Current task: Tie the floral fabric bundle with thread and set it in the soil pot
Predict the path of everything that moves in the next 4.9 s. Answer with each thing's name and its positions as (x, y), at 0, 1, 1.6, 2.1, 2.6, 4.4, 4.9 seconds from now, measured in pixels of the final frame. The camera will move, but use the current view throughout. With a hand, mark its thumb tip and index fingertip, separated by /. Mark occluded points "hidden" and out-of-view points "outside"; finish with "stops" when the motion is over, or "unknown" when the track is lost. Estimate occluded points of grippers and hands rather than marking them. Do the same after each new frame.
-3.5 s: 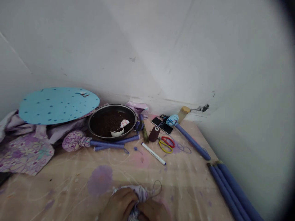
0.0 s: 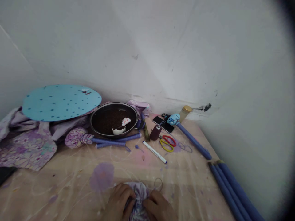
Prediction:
needle with dark thread: (158, 185) (157, 186) (157, 186) (157, 186) (158, 182) (147, 171) (165, 168)
left hand: (131, 198)/(134, 203) (133, 202)/(136, 206) (134, 202)/(137, 207) (133, 204)/(138, 204) (133, 204)/(137, 205) (132, 206)/(137, 203) (131, 207)/(139, 200)

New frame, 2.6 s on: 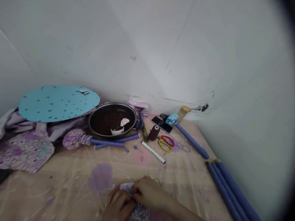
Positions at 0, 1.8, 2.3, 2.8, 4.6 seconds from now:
gathered floral fabric bundle: (136, 203) (137, 198) (140, 197) (137, 200) (140, 201)
needle with dark thread: (157, 182) (145, 171) (163, 168) (150, 178) (151, 179)
left hand: (131, 205)/(136, 205) (130, 207)/(135, 204) (129, 208)/(137, 200) (124, 211)/(136, 198) (132, 200)/(137, 201)
right hand: (139, 194)/(134, 199) (148, 156)/(149, 160) (184, 148)/(181, 148) (144, 202)/(133, 202) (148, 200)/(145, 204)

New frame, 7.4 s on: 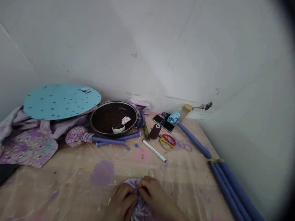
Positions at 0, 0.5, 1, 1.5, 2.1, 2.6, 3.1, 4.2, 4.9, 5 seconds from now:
gathered floral fabric bundle: (139, 200) (139, 203) (140, 201) (139, 203) (139, 202) (140, 199) (141, 198) (141, 199) (136, 196) (136, 193)
needle with dark thread: (152, 174) (152, 172) (151, 172) (151, 172) (151, 172) (137, 175) (161, 168) (151, 172) stops
left hand: (134, 200)/(139, 200) (134, 204)/(140, 200) (135, 205)/(140, 201) (134, 206)/(140, 201) (135, 208)/(140, 201) (134, 203)/(139, 200) (132, 200)/(139, 196) (134, 200)/(143, 194) (128, 200)/(132, 200) (128, 197)/(132, 191)
right hand: (144, 190)/(138, 194) (140, 193)/(137, 192) (141, 192)/(137, 194) (139, 195)/(138, 193) (138, 193)/(137, 192) (136, 175)/(137, 179) (173, 146)/(171, 150) (145, 186)/(143, 190) (148, 183)/(146, 188) (149, 183)/(146, 188)

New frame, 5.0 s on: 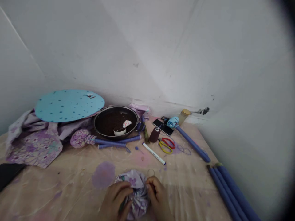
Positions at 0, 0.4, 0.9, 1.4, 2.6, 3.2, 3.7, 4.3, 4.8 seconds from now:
gathered floral fabric bundle: (136, 193) (136, 195) (137, 190) (134, 186) (138, 185) stops
needle with dark thread: (150, 175) (150, 175) (149, 175) (148, 188) (148, 192) (145, 189) (143, 193) (147, 194) (147, 197)
left hand: (128, 197)/(132, 192) (128, 178)/(131, 179) (133, 198)/(137, 190) (131, 198)/(137, 192) (143, 192)/(142, 196) (143, 190)/(142, 193) (144, 192)/(142, 196) stops
right hand: (148, 185)/(146, 189) (148, 186)/(145, 190) (148, 186)/(145, 189) (146, 195)/(143, 198) (149, 193)/(146, 199) (148, 192)/(142, 192) (145, 194)/(142, 197) (151, 194)/(145, 193) (148, 195)/(146, 200)

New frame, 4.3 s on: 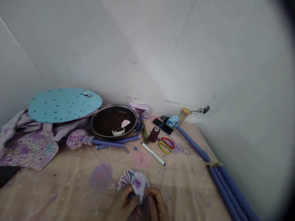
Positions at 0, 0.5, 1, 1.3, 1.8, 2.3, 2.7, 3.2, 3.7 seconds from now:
needle with dark thread: (145, 196) (145, 199) (144, 199) (144, 199) (144, 199) (143, 198) (143, 197) (144, 197) (154, 189)
right hand: (150, 197)/(144, 194) (147, 197)/(145, 202) (146, 200)/(144, 202) (147, 200)/(143, 202) (146, 197)/(143, 203) (147, 194)/(147, 200) (147, 193)/(149, 199) (147, 199)/(142, 198) (146, 200)/(139, 198)

